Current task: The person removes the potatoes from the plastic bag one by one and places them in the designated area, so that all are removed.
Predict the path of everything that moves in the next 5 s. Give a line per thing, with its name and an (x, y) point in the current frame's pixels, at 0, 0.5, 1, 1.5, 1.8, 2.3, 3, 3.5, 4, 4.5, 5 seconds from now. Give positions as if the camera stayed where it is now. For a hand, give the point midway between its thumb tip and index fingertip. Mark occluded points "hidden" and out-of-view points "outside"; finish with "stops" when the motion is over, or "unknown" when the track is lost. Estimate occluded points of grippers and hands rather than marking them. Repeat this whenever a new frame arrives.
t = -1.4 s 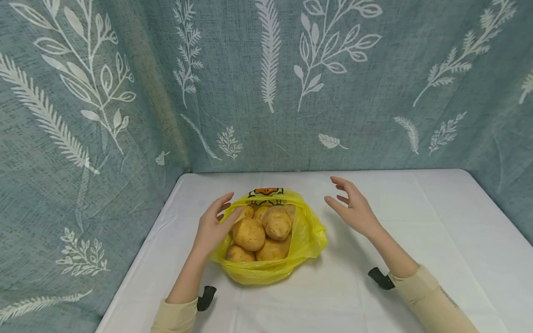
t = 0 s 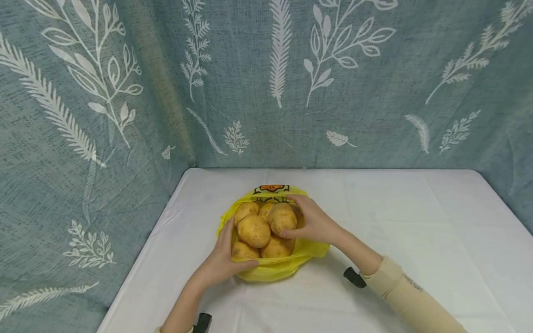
brownish yellow potato: (283, 219) (283, 219) (284, 218) (290, 209) (297, 203) (316, 194) (333, 198) (336, 205) stops
right hand: (273, 212) (272, 215) (272, 215) (280, 206) (286, 199) (304, 191) (320, 195) (323, 202) (322, 205) (323, 205) (323, 200)

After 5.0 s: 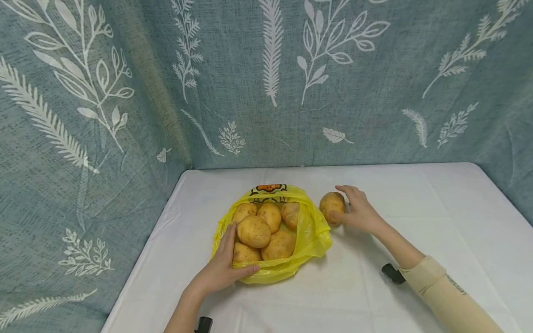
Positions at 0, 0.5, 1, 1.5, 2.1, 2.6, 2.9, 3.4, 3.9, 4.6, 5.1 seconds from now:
round yellow potato: (253, 232) (253, 232) (253, 232) (253, 232) (253, 232) (253, 232) (253, 230) (254, 230) (256, 229) (275, 216) (292, 204)
right hand: (321, 199) (312, 193) (293, 196) (274, 202) (256, 214) (248, 223) (246, 227) (245, 228) (248, 226) (266, 214) (283, 204)

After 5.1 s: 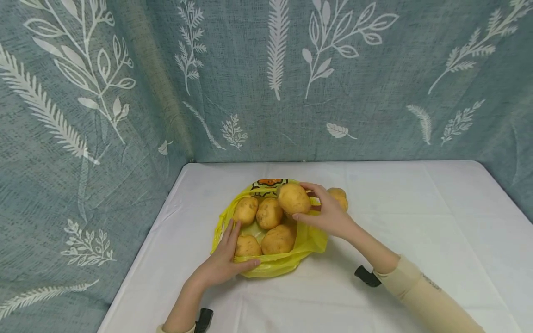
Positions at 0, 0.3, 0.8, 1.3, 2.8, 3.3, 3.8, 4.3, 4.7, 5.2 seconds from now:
round yellow potato: (294, 200) (306, 196) (326, 194) (345, 193) (364, 203) stops
right hand: (285, 199) (297, 195) (316, 193) (335, 192) (353, 200) (352, 202) (353, 202) (349, 198) (341, 194) (322, 197)

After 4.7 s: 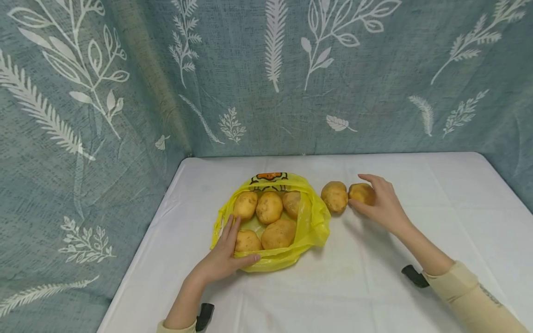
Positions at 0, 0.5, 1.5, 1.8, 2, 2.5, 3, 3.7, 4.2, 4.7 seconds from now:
oblong yellow potato: (279, 235) (279, 235) (279, 235) (279, 235) (279, 235) (278, 235) (279, 236) (280, 236) (281, 232) (288, 222)
right hand: (341, 189) (322, 191) (273, 217) (269, 225) (268, 226) (269, 229) (270, 232) (271, 233) (271, 229) (280, 219)

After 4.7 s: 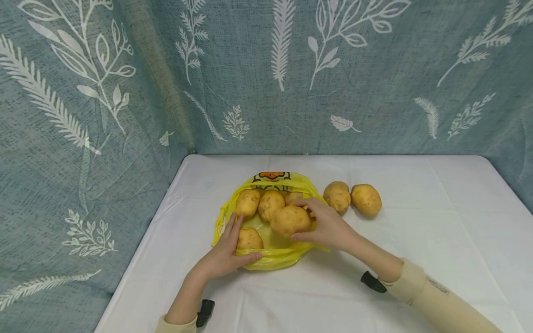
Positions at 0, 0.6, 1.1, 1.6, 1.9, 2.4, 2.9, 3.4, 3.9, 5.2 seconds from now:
oblong yellow potato: (291, 221) (309, 207) (336, 200) (363, 193) (373, 192) (390, 190) (399, 191) (399, 193) (399, 198) (397, 198)
right hand: (282, 218) (300, 206) (327, 199) (354, 193) (363, 190) (378, 188) (387, 190) (389, 192) (389, 195) (385, 195)

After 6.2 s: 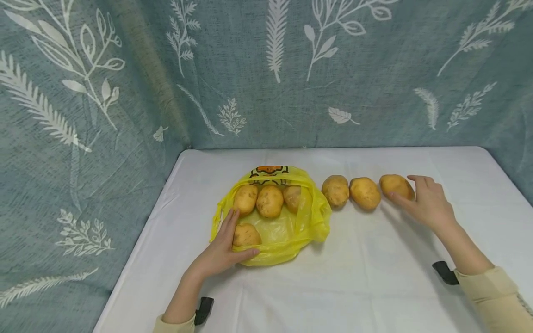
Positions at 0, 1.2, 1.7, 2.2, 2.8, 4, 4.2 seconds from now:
right hand: (385, 184) (331, 180) (302, 185) (283, 192) (265, 200) (256, 199) (256, 200)

